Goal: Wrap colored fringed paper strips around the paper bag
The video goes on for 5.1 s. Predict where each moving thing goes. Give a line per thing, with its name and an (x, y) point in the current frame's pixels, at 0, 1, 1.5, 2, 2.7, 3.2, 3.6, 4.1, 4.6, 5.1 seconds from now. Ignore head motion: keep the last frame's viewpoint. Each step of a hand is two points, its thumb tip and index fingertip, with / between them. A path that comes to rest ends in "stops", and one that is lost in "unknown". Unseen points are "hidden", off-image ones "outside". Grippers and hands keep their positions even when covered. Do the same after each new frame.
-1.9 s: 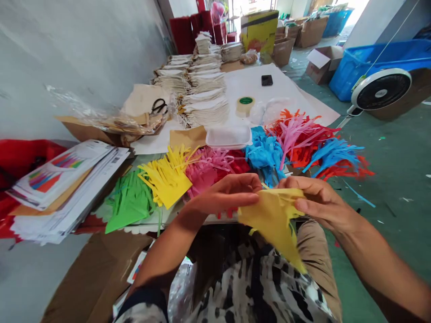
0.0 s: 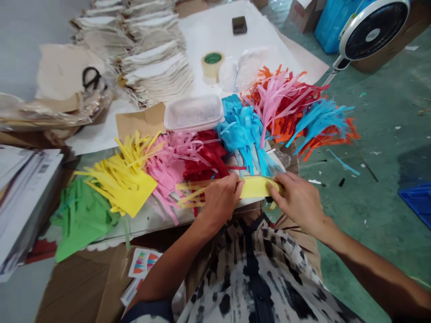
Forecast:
yellow fringed paper sheet: (253, 187) (262, 184) (260, 184) (252, 187) (261, 188) (263, 187) (262, 187) (263, 190) (258, 190) (259, 191)
left hand: (240, 182)/(236, 186) (265, 213)/(265, 191) (262, 214)/(264, 195) (218, 184)/(216, 185) (260, 211)/(261, 195) (258, 200)/(259, 192) (257, 198)/(256, 192) (251, 198)/(254, 197) (241, 189)/(236, 193) (251, 194)/(259, 189)
right hand: (271, 185)/(275, 187) (289, 182)/(288, 177) (279, 205)/(269, 190) (276, 204)/(267, 191) (278, 208)/(269, 197) (276, 198)/(272, 193) (273, 195)/(271, 193) (282, 197)/(280, 195) (276, 185)/(282, 190) (275, 197)/(265, 190)

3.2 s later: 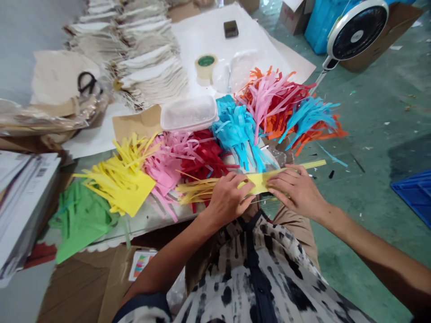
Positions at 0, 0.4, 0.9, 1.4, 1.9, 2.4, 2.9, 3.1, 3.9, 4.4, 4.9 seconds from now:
yellow fringed paper sheet: (258, 182) (257, 182) (258, 184) (253, 185) (254, 185) (258, 187) (250, 186) (257, 187) (257, 185) stops
left hand: (253, 194)/(254, 186) (252, 193)/(252, 187) (247, 192)/(249, 191) (237, 185)/(232, 189) (247, 188)/(254, 184) (243, 198)/(254, 192) (231, 192)/(238, 190) (255, 195)/(257, 190) (251, 189)/(251, 188) (241, 183)/(238, 186) (239, 181)/(237, 182)
right hand: (271, 191)/(266, 187) (268, 189)/(265, 187) (276, 190)/(274, 189) (270, 180)/(276, 184) (270, 190)/(260, 184) (282, 202)/(271, 191) (268, 192)/(264, 189) (270, 189)/(263, 188) (267, 187)/(265, 187) (270, 183)/(272, 183) (270, 181)/(271, 180)

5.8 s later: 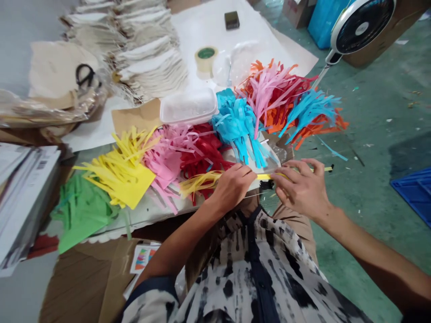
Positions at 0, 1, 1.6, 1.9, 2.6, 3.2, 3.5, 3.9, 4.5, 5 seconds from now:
yellow fringed paper sheet: (261, 177) (255, 175) (257, 174) (255, 175) (252, 171) (235, 186) (233, 182) (208, 183) (184, 180) (180, 184)
left hand: (255, 180)/(254, 181) (246, 175)/(241, 175) (247, 176)/(251, 173) (238, 180)/(244, 179) (248, 176)/(249, 179) (250, 170)/(245, 172) (238, 157)/(237, 162) (218, 149)/(219, 154) (189, 145)/(191, 141) (191, 151)/(193, 155)
right hand: (275, 183)/(269, 177) (265, 174)/(268, 174) (269, 173)/(267, 170) (274, 177)/(264, 177) (260, 172)/(257, 177) (251, 160)/(248, 161) (236, 149)/(238, 155) (211, 140)/(221, 150) (191, 106)/(191, 108) (197, 108)/(196, 108)

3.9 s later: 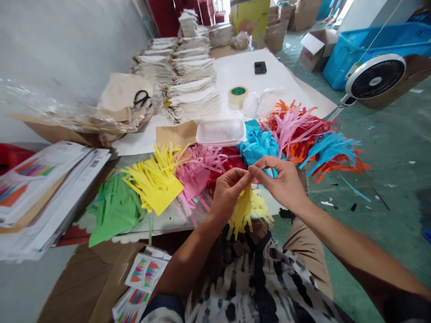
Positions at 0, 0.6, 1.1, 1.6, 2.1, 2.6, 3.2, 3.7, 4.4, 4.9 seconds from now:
yellow fringed paper sheet: (247, 205) (223, 197) (220, 201) (229, 192) (237, 199) (249, 200) (281, 187) (367, 93) (280, 127) (267, 136)
left hand: (254, 175)/(251, 179) (228, 167)/(226, 163) (227, 172)/(226, 175) (237, 181)/(237, 182) (251, 194)/(252, 193) (263, 195)/(257, 184) (276, 191)/(273, 202) (258, 198)/(262, 190) (207, 210)/(211, 212) (165, 206)/(164, 198)
right hand: (249, 167)/(254, 176) (227, 134)/(226, 134) (229, 134)/(228, 134) (245, 182)/(242, 180) (258, 192)/(254, 192) (266, 192)/(264, 193) (291, 176)/(293, 180) (362, 129)/(359, 118) (267, 166)/(269, 163) (173, 198)/(176, 200)

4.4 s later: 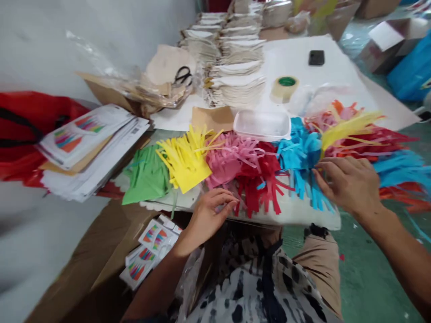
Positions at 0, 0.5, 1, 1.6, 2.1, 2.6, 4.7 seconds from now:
stack of yellow fringed paper: (187, 160) (187, 160) (185, 159) (180, 156) (180, 154) (182, 154) (188, 147)
yellow fringed paper sheet: hidden hidden hidden hidden hidden (181, 171) (381, 183)
left hand: (235, 202)/(237, 205) (190, 186)/(190, 179) (189, 189)/(194, 188) (172, 186)/(168, 178) (172, 183)/(176, 181) (176, 180)/(179, 177) (192, 169)/(192, 171)
right hand: (308, 173)/(311, 169) (199, 181)/(200, 183) (198, 181)/(199, 184) (186, 175)/(186, 177) (187, 170)/(184, 174) (189, 175)/(186, 178) (420, 167)/(416, 158)

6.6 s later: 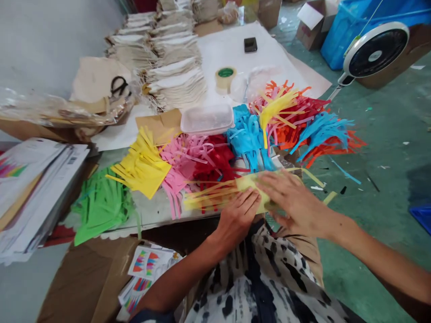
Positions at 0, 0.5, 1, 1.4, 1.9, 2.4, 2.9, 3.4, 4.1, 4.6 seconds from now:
yellow fringed paper sheet: (255, 190) (256, 188) (254, 187) (253, 186) (259, 186) (253, 187) (263, 185) (257, 182) (254, 181) (251, 183)
left hand: (254, 211)/(264, 198) (241, 192)/(241, 193) (239, 183)/(236, 188) (240, 180)/(234, 179) (268, 214)/(265, 192) (240, 205)/(244, 198) (260, 201)/(263, 191) (247, 186)/(246, 188) (238, 180)/(236, 177) (219, 185)/(223, 190)
right hand: (272, 206)/(255, 186) (273, 187)/(271, 187) (268, 181)/(274, 184) (267, 181)/(275, 183) (308, 171)/(307, 163) (276, 203)/(266, 193) (275, 196)/(267, 193) (271, 184)/(270, 185) (268, 179)/(273, 177) (279, 188)/(272, 186)

